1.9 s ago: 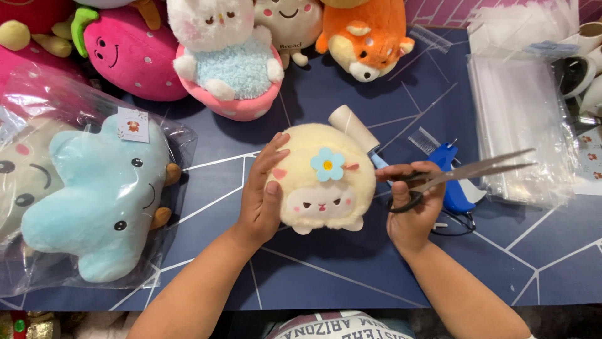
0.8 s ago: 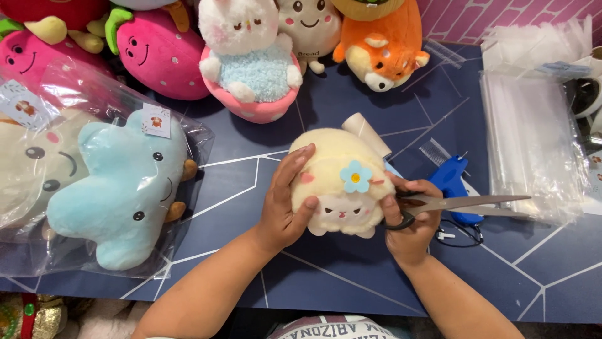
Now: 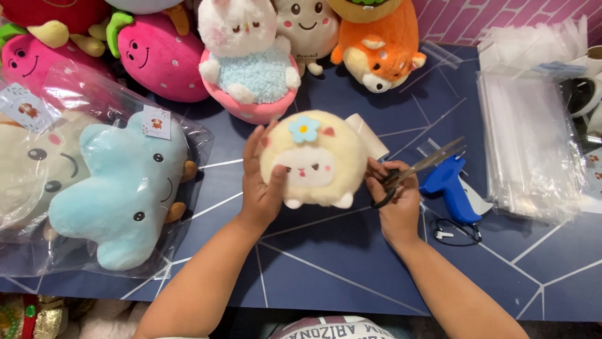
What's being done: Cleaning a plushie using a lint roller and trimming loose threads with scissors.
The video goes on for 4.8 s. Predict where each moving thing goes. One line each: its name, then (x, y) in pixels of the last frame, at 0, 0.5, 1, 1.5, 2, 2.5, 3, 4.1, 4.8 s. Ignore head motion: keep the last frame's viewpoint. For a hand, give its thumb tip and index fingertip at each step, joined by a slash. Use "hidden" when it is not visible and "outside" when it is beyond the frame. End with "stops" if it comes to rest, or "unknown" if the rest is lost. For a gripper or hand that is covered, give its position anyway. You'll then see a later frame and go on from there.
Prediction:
cream sheep plushie with blue flower: (313, 160) (317, 150) (312, 150) stops
black-handled scissors: (410, 171) (410, 172) (405, 180) (416, 188) (394, 190) (392, 207) (385, 201) (401, 205) (386, 201)
left hand: (281, 168)/(259, 126) (311, 200)/(265, 114) (296, 153)/(258, 127) (300, 150)/(261, 125) (290, 148)/(262, 128) (271, 133)/(283, 134) stops
right hand: (367, 177)/(385, 167) (371, 179)/(384, 162) (374, 194)/(389, 171) (383, 187)/(404, 169) (373, 196)/(398, 177) (393, 206)/(401, 192) (388, 204)/(393, 189) (398, 204)/(408, 191) (388, 206)/(396, 190)

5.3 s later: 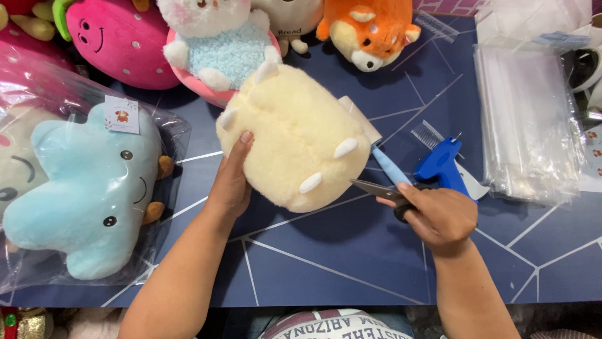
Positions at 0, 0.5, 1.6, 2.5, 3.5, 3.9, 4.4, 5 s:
cream sheep plushie with blue flower: (294, 137) (296, 140) (318, 162) (316, 177) (290, 137) (282, 144) (292, 144) (288, 146)
black-handled scissors: (395, 196) (463, 163) (432, 168) (486, 147) (487, 132) stops
lint roller with light blue handle: (365, 126) (365, 126) (365, 126) (365, 126) (365, 126) (377, 125) (327, 210) (339, 170)
left hand: (250, 119)/(266, 122) (242, 120)/(273, 125) (316, 193)/(267, 127) (302, 216)/(279, 159) (291, 180)/(238, 127) (268, 154)/(212, 98) (273, 146)/(235, 95) (263, 149)/(232, 101)
right hand: (398, 197)/(405, 183) (408, 180)/(419, 166) (371, 181)/(401, 155) (456, 174)/(478, 153) (396, 155)/(415, 150) (417, 153)/(419, 142) (368, 206)/(376, 184) (381, 167)/(382, 171)

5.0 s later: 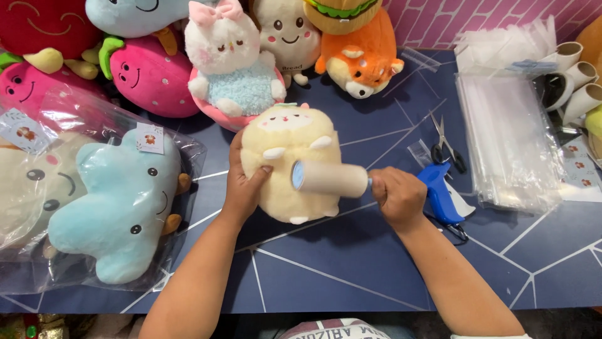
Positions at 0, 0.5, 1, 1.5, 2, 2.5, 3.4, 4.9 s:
cream sheep plushie with blue flower: (290, 162) (295, 182) (288, 187) (285, 191) (287, 190) (274, 171) (281, 163) (284, 176)
lint roller with light blue handle: (333, 179) (345, 172) (336, 200) (326, 231) (325, 186) (323, 158) (302, 195) (304, 214)
left hand: (268, 165)/(242, 126) (263, 165)/(261, 127) (252, 166)/(262, 167) (242, 166)/(250, 169) (255, 162)/(257, 144) (248, 166)/(252, 132) (237, 179)/(239, 128) (240, 171)/(254, 147)
right hand: (371, 178)/(374, 183) (378, 173)/(371, 187) (366, 188)/(362, 201) (355, 204)/(347, 210) (357, 195)/(345, 215) (345, 191)/(338, 182) (331, 211)/(327, 200) (338, 219)/(338, 211)

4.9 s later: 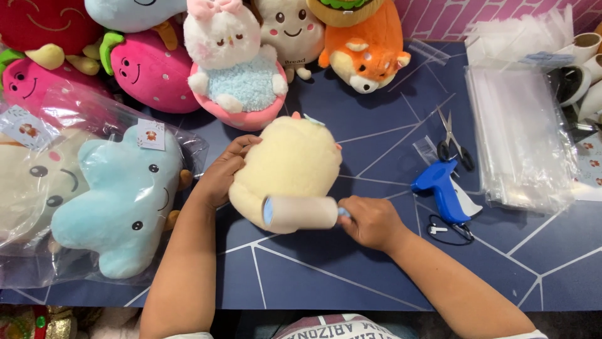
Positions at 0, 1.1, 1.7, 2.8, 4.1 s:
lint roller with light blue handle: (302, 213) (306, 204) (297, 220) (295, 212) (311, 182)
left hand: (242, 166)/(255, 142) (247, 170)/(254, 149) (265, 176)/(266, 145) (247, 156)/(258, 133) (274, 166)/(285, 166)
right hand: (339, 217)/(340, 208) (337, 216)/(339, 211) (326, 228)/(326, 208) (329, 218)/(331, 208) (339, 206)/(344, 199)

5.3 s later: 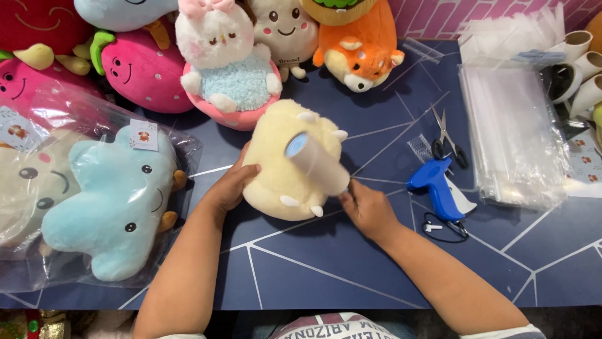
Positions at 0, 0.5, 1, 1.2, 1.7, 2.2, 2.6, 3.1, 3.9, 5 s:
cream sheep plushie with blue flower: (290, 162) (293, 159) (338, 161) (332, 163) (299, 150) (296, 149) (285, 154) (294, 153) (287, 155) (300, 155)
lint roller with light blue handle: (319, 165) (336, 144) (399, 111) (387, 119) (319, 189) (317, 186) (344, 152) (356, 144) (352, 142) (366, 147)
left hand: (260, 167)/(262, 135) (266, 160)/(274, 152) (301, 189)/(291, 145) (311, 218)/(297, 150) (308, 186)/(285, 150) (304, 185)/(280, 150) (302, 188)/(274, 152) (297, 195)/(251, 154) (292, 180)/(289, 177) (251, 133)/(292, 144)
right hand: (342, 195)/(346, 192) (355, 178)/(359, 184) (405, 153)/(384, 168) (393, 161)/(371, 180) (345, 207)/(350, 207) (342, 211)/(350, 201) (358, 187)/(361, 193) (363, 183)/(358, 195) (369, 182)/(371, 188) (376, 183)/(366, 197)

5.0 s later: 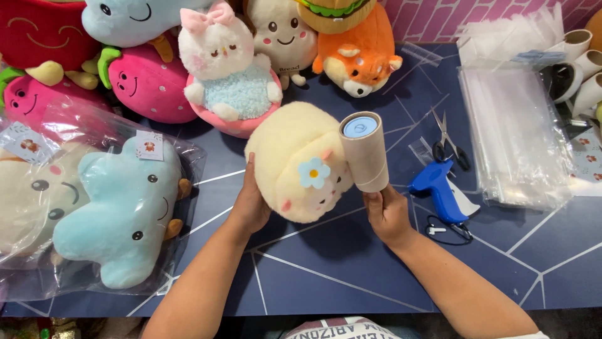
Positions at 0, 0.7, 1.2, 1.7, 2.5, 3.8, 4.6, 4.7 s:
cream sheep plushie with blue flower: (299, 162) (299, 150) (318, 120) (351, 110) (351, 117) (298, 162) (300, 166) (301, 167)
lint roller with light blue handle: (364, 153) (346, 153) (353, 148) (438, 99) (420, 122) (349, 162) (359, 140) (359, 145)
left hand: (251, 142)/(292, 151) (294, 181)/(254, 137) (294, 178)/(268, 139) (313, 187)/(290, 142) (322, 159)/(393, 104) (314, 200)/(261, 162) (310, 207)/(264, 165) (309, 207)/(266, 166)
right hand: (375, 188)/(366, 202) (359, 186)/(358, 196) (368, 183)/(366, 190) (426, 141)/(398, 150) (411, 157)/(388, 172) (363, 193)/(367, 193) (377, 171)/(375, 185) (377, 178)/(374, 191)

